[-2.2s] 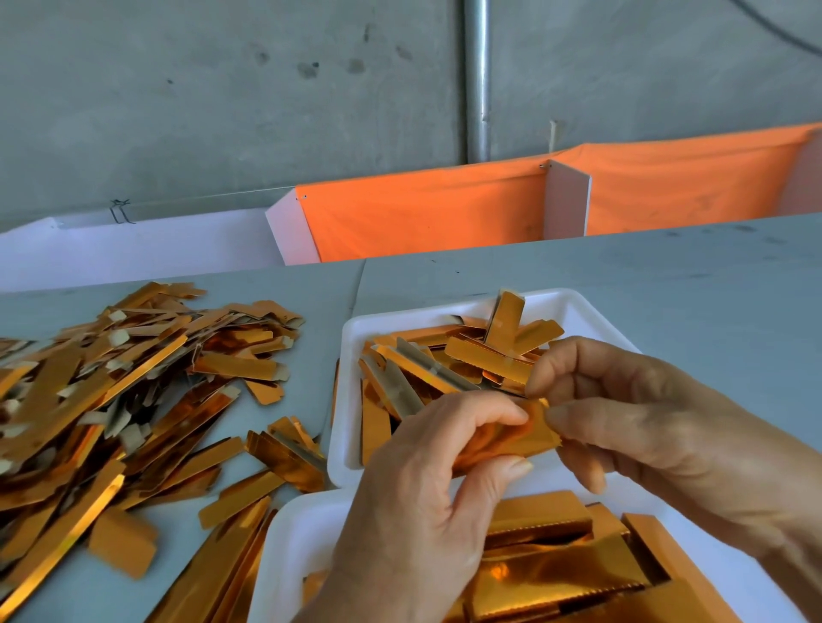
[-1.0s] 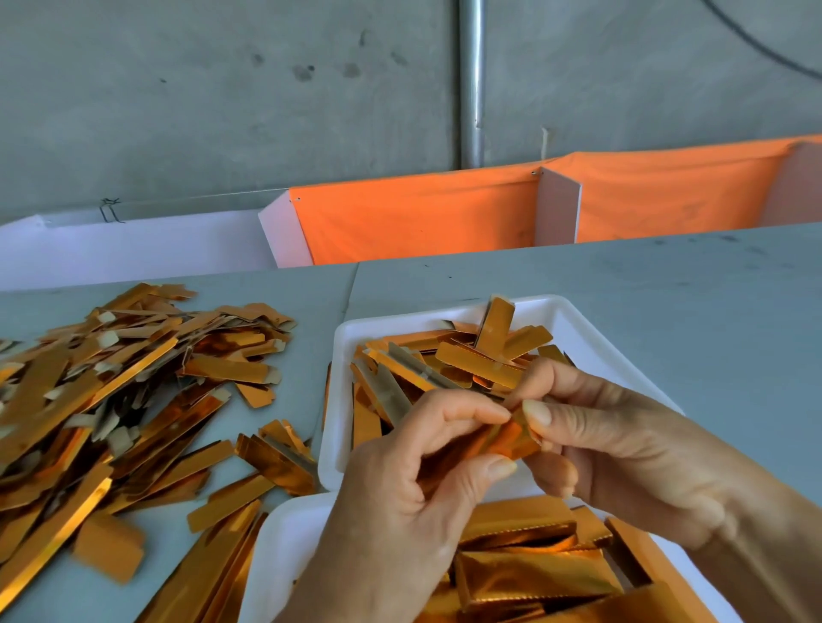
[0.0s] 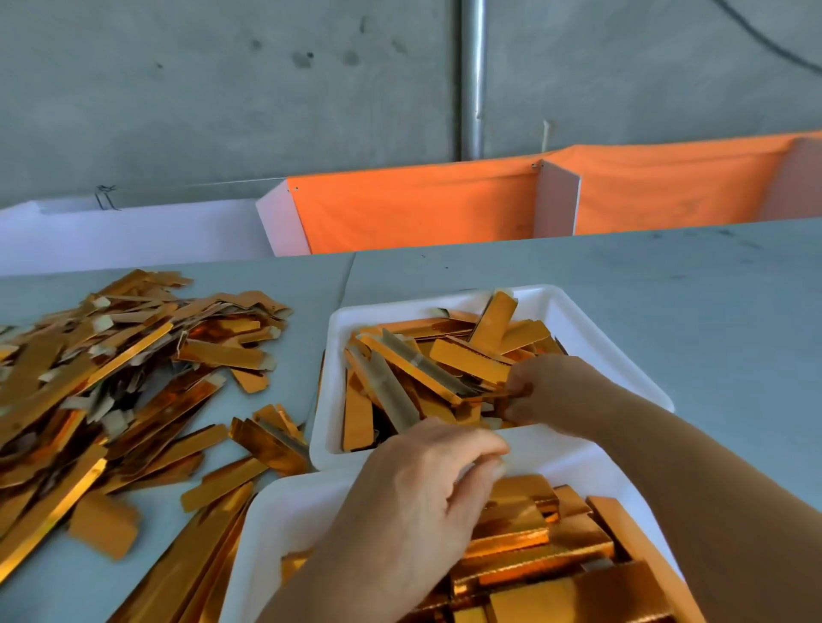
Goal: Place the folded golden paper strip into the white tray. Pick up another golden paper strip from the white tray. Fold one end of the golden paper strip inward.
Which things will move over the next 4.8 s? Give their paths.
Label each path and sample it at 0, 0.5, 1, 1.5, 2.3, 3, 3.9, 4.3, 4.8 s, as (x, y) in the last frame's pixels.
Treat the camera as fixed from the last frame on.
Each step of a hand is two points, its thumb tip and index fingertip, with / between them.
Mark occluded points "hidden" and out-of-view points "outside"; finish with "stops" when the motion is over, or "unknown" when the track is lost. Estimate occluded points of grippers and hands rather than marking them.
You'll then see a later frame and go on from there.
golden paper strip: (483, 397) (517, 328) (517, 380) (496, 385) (460, 361) (457, 364) (429, 359) (439, 360) (438, 348)
left hand: (515, 457)/(530, 434) (476, 416)/(489, 376) (525, 428)/(524, 386) (518, 426)/(508, 357) (471, 405)/(470, 368) (457, 405)/(479, 347) (449, 402)/(433, 300) (457, 398)/(437, 305) (463, 412)/(491, 327)
right hand: (498, 407)/(504, 404) (585, 286)/(565, 293) (558, 342)/(521, 333) (530, 364)/(506, 331) (533, 372)/(520, 332) (455, 398)/(457, 390) (443, 383)/(464, 346) (457, 381)/(458, 370) (465, 392)/(459, 384)

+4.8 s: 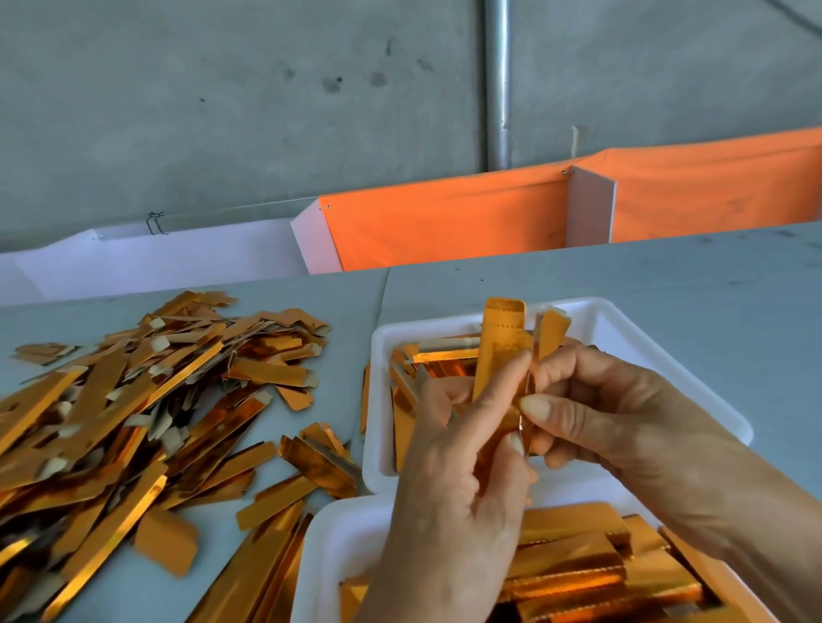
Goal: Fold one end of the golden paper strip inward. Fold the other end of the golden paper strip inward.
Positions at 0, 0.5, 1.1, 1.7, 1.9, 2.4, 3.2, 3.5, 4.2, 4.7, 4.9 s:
golden paper strip: (501, 372) (513, 411) (522, 395) (529, 410) (522, 404) (532, 409) (542, 413) (536, 408) (533, 418) (539, 402) (531, 411)
left hand: (528, 438)/(559, 352) (526, 437)/(520, 340) (533, 451)/(522, 379) (521, 418)/(541, 376) (523, 417)/(526, 370) (543, 445)/(533, 358) (512, 422)/(517, 390) (542, 440)/(529, 385) (555, 448)/(538, 386) (528, 417)/(529, 372) (565, 444)/(575, 361)
right hand: (534, 420)/(524, 410) (535, 393)/(532, 405) (519, 382)/(529, 406) (577, 381)/(555, 384) (554, 375)/(562, 389) (555, 373)/(556, 394) (566, 399)/(564, 387) (619, 404)/(566, 377) (581, 405)/(567, 394) (578, 395)/(575, 382) (584, 404)/(583, 385)

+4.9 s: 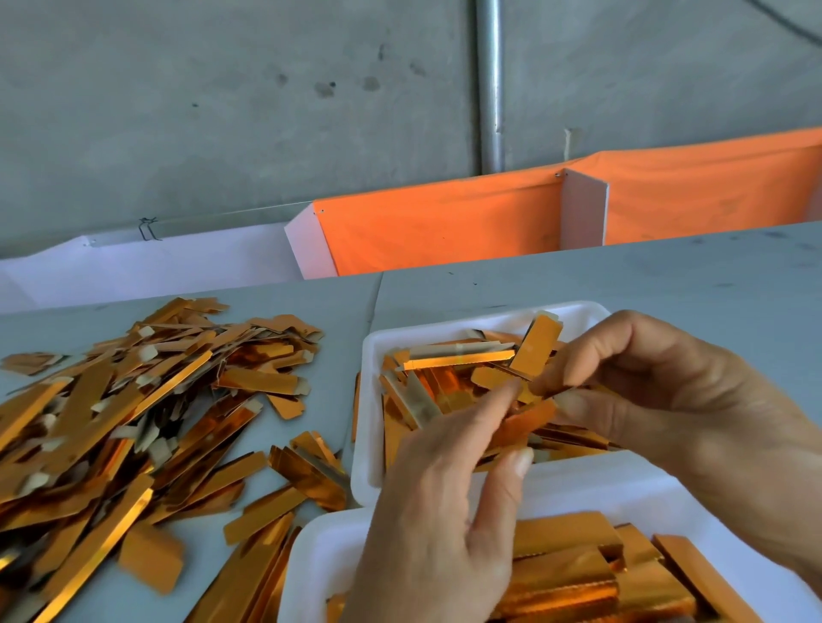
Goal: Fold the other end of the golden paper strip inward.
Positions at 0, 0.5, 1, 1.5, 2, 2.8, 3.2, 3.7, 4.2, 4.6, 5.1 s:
golden paper strip: (516, 424) (521, 448) (491, 489) (477, 488) (470, 496) (490, 435) (508, 418) (518, 445) (541, 456) (545, 440) (516, 443)
left hand: (551, 458)/(560, 372) (561, 478)/(530, 369) (488, 416)/(515, 400) (467, 403)/(485, 385) (455, 413)/(477, 395) (522, 467)/(519, 368) (512, 456)/(495, 362) (531, 464)/(536, 424) (531, 435)/(520, 459) (538, 437)/(528, 461) (550, 464)/(535, 473)
right hand: (569, 416)/(569, 396) (555, 393)/(538, 365) (510, 486)/(510, 483) (472, 475)/(484, 486) (477, 489)/(490, 503) (515, 452)/(508, 435) (502, 445)/(525, 290) (495, 403)/(512, 402) (537, 371)/(530, 412) (575, 357)/(551, 385) (528, 398)/(520, 370)

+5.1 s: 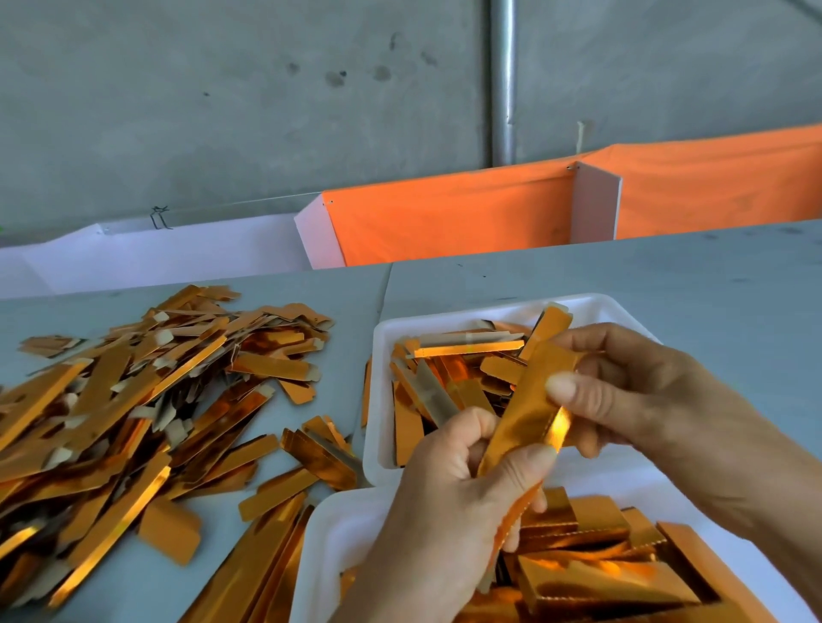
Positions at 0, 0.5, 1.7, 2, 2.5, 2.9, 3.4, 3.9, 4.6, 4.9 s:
golden paper strip: (528, 424) (536, 419) (541, 405) (547, 414) (548, 410) (558, 400) (547, 398) (544, 403) (538, 421) (533, 413)
left hand: (561, 444)/(545, 454) (573, 451)/(520, 399) (551, 445)/(516, 381) (520, 464)/(514, 395) (544, 441)/(535, 374) (537, 430)/(549, 350) (534, 425)/(550, 349) (534, 431)/(554, 351) (558, 440)/(559, 399) (545, 440)/(546, 389)
right hand: (542, 380)/(533, 355) (558, 360)/(549, 368) (593, 390)/(555, 405) (570, 445)/(557, 418) (597, 391)/(561, 391) (608, 385)/(564, 386) (611, 397)/(569, 367) (582, 383)/(586, 377) (610, 395)/(586, 405) (604, 364)/(590, 373)

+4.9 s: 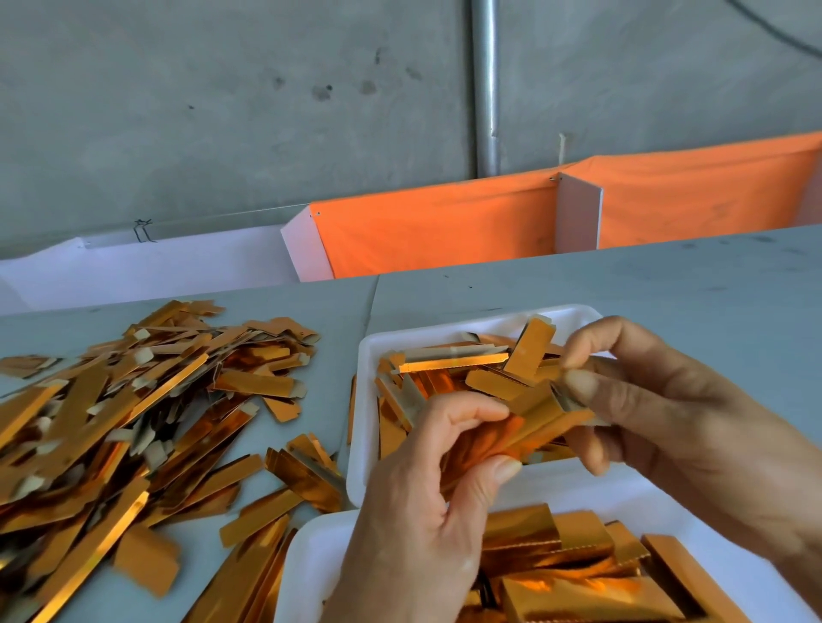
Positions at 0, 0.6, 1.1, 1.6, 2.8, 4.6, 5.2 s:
golden paper strip: (511, 434) (516, 440) (536, 433) (539, 438) (543, 438) (518, 420) (493, 420)
left hand: (524, 460)/(523, 409) (524, 473)/(527, 423) (515, 457)/(538, 407) (519, 463)/(545, 416) (515, 463)/(539, 419) (492, 456)/(498, 344) (467, 438)/(478, 362)
right hand: (579, 384)/(567, 391) (567, 430)/(573, 417) (605, 427)/(556, 396) (573, 440)/(563, 412) (588, 423)/(578, 415) (509, 492)/(479, 428) (490, 442)/(524, 427)

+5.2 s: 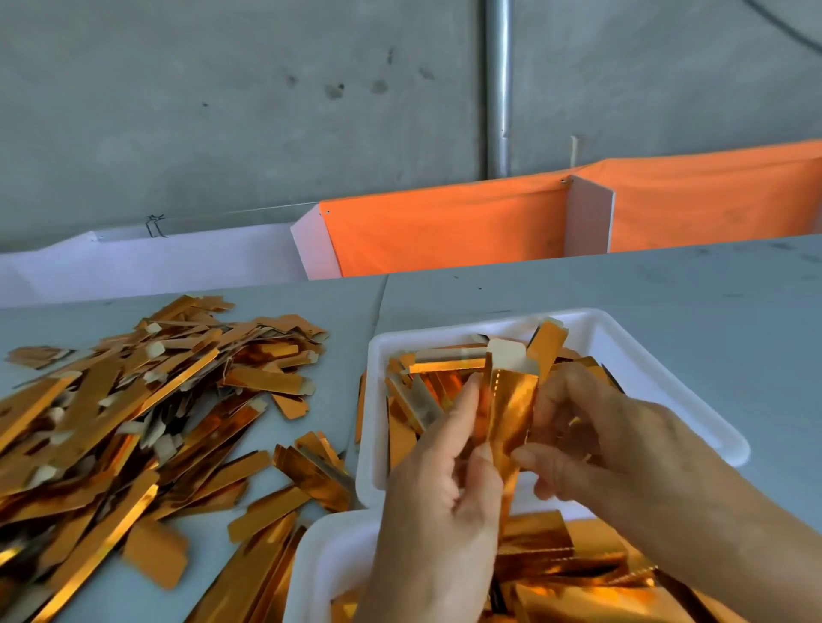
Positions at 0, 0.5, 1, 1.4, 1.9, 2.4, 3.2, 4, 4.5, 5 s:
golden paper strip: (507, 424) (524, 433) (524, 446) (540, 449) (537, 443) (518, 436) (533, 447) (524, 451) (529, 445) (524, 452)
left hand: (480, 441)/(494, 364) (524, 469)/(528, 358) (522, 455)/(526, 382) (550, 457)/(543, 369) (539, 468)/(539, 393) (522, 459)/(519, 381) (576, 477)/(536, 368) (564, 479)/(541, 375) (559, 476)/(540, 378) (578, 492)/(537, 383)
right hand: (505, 446)/(540, 432) (513, 417)/(535, 401) (516, 446)/(517, 438) (532, 412)/(524, 455) (545, 394)/(543, 429) (536, 412)/(533, 415) (533, 423)/(520, 419) (528, 429)/(515, 417) (526, 413)/(540, 419) (527, 416)/(535, 422)

